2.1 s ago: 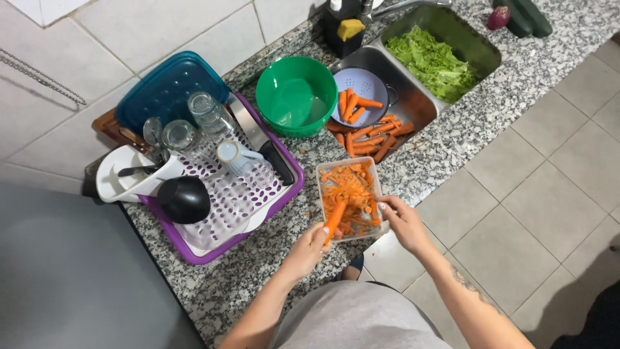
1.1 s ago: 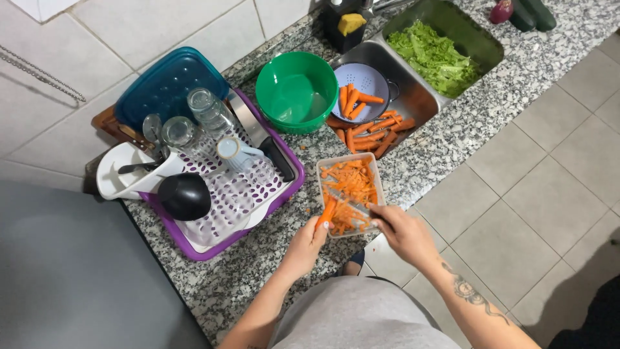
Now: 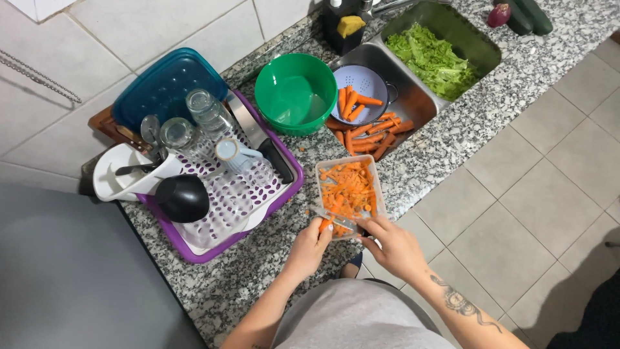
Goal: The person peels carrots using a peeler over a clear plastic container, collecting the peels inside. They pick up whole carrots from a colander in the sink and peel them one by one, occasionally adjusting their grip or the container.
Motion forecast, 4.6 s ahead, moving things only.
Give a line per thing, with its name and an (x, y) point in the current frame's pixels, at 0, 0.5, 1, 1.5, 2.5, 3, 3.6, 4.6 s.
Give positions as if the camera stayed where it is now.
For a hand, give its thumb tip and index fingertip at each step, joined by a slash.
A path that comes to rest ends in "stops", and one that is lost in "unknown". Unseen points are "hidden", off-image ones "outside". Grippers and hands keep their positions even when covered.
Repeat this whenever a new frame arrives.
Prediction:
black-handled knife: (347, 225) (359, 223) (363, 202) (351, 219) (371, 198) (371, 199) (352, 207) (364, 201)
slim carrot: (326, 220) (329, 219) (342, 224) (325, 218) (328, 214) stops
left hand: (328, 226)/(332, 233) (322, 223)/(334, 235) (334, 228)/(346, 243) (326, 222)/(330, 232) (320, 222)/(330, 234) (321, 223)/(329, 233) (331, 226)/(332, 228) (325, 225)/(333, 236)
right hand: (360, 239)/(357, 224) (363, 234)/(359, 219) (357, 202)/(352, 209) (357, 231)/(354, 215) (375, 209)/(374, 199) (373, 209)/(372, 201) (359, 222)/(360, 209) (374, 215)/(373, 204)

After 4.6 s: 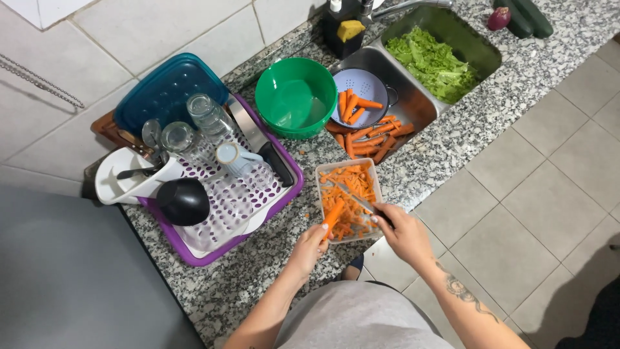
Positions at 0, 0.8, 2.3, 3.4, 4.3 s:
black-handled knife: (364, 204) (366, 191) (368, 176) (427, 215) (539, 181)
clear plastic container of peels: (350, 200) (350, 200) (350, 198) (395, 205) (500, 171)
slim carrot: (331, 219) (338, 225) (373, 110) stops
left hand: (325, 228)/(333, 240) (340, 224)/(337, 210) (342, 186)/(331, 178) (340, 167)/(340, 162) (365, 150)/(363, 150)
right hand: (374, 218)/(373, 207) (351, 204)/(353, 206) (370, 187)/(369, 170) (434, 229)/(435, 216) (535, 189)/(536, 197)

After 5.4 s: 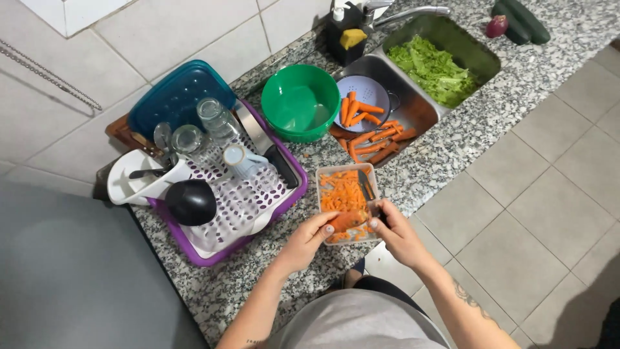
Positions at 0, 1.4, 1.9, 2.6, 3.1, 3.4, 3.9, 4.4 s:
black-handled knife: (372, 197) (362, 207) (362, 221) (350, 214) (338, 224) (340, 228) (366, 192) (343, 228)
thick carrot: (347, 221) (334, 208) (332, 210) (330, 224) (323, 217) (329, 219) (322, 220) (322, 218)
left hand: (331, 222)/(340, 211) (336, 214)/(332, 203) (330, 213)/(328, 204) (328, 230)/(326, 234) (332, 232)/(325, 215) (335, 237)/(334, 226) (322, 236)/(329, 230) (328, 233)/(331, 232)
right hand: (368, 216)/(368, 213) (368, 195)/(355, 216) (365, 213)/(357, 223) (342, 199)/(353, 224) (348, 233)/(342, 218) (350, 233)/(347, 229) (370, 200)/(366, 192) (348, 231)/(345, 226)

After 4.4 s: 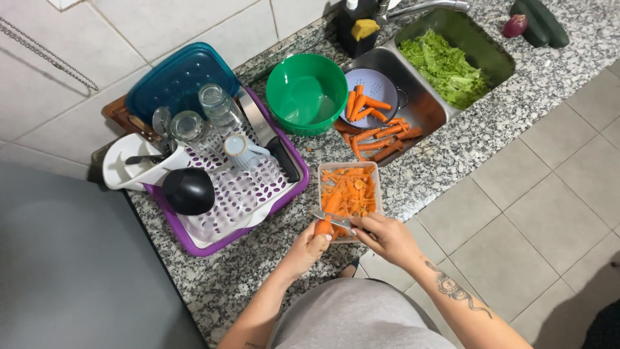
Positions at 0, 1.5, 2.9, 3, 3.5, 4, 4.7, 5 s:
black-handled knife: (349, 227) (348, 216) (361, 194) (364, 192) (350, 224) (355, 215) (362, 209) (367, 196)
thick carrot: (327, 215) (324, 207) (344, 221) (343, 222) (334, 211) (332, 213) (331, 216) (327, 207)
left hand: (333, 231)/(336, 230) (326, 225)/(321, 222) (343, 234)/(349, 238) (344, 239)/(339, 226) (330, 228)/(327, 231) (329, 232)/(323, 231) (329, 230)/(334, 232) (321, 222)/(334, 230)
right hand: (354, 230)/(351, 225) (363, 234)/(356, 211) (352, 197)/(356, 211) (351, 196)/(359, 207) (358, 235)/(357, 215) (365, 224)/(362, 208) (369, 220)/(368, 205) (374, 208)/(374, 200)

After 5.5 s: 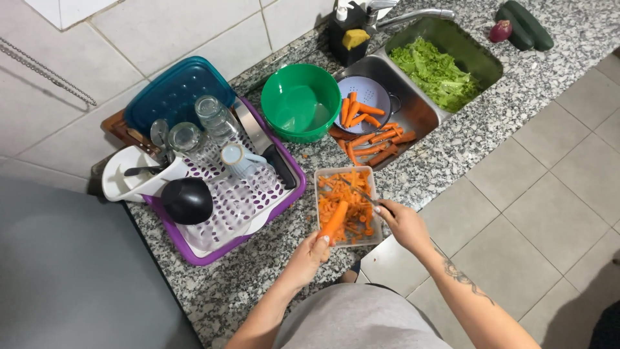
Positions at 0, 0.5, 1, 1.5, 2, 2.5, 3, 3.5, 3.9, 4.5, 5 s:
black-handled knife: (368, 198) (355, 201) (355, 219) (346, 225) (346, 225) (354, 217) (359, 197) (343, 230) (366, 202) (354, 208) (371, 196)
left hand: (327, 237)/(336, 247) (337, 240)/(333, 244) (327, 231)/(327, 242) (328, 232)/(323, 239) (320, 223)/(328, 239) (322, 227)/(329, 243) (338, 234)/(347, 242) (327, 231)/(323, 242) (327, 235)/(323, 244) (325, 233)/(331, 239) (324, 231)/(329, 245)
right hand: (377, 208)/(375, 203) (354, 204)/(353, 216) (364, 229)/(364, 214) (357, 236)/(355, 219) (354, 234)/(353, 219) (361, 226)/(360, 214) (351, 204)/(356, 215) (354, 239)/(354, 224) (376, 211)/(376, 206) (366, 221)/(367, 215) (381, 207)/(383, 203)

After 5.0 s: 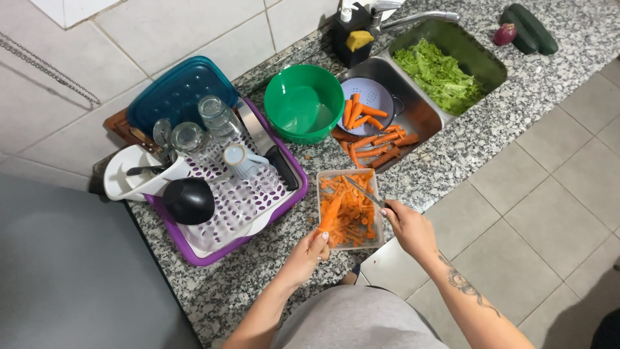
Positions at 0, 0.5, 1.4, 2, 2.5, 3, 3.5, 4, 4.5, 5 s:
black-handled knife: (374, 199) (351, 222) (369, 193) (355, 197) (364, 197) (355, 215) (378, 196) (348, 223) (357, 206) (351, 222)
thick carrot: (329, 215) (326, 224) (328, 214) (325, 227) (338, 212) (330, 218) (330, 217) (322, 226) (340, 232) (331, 224)
left hand: (326, 233)/(331, 248) (325, 226)/(332, 245) (333, 229)/(324, 210) (314, 195)/(330, 203) (337, 223)/(336, 225) (329, 223)/(332, 230) (325, 228)/(330, 238) (320, 231)/(328, 241) (340, 241)/(342, 238) (332, 227)/(332, 234)
right hand: (384, 209)/(386, 205) (357, 230)/(357, 220) (366, 207)/(364, 204) (343, 213)/(345, 206) (363, 202)/(355, 202) (369, 228)/(364, 210) (384, 205)/(381, 195) (359, 238)/(356, 222) (347, 215)/(347, 218) (362, 234)/(358, 217)

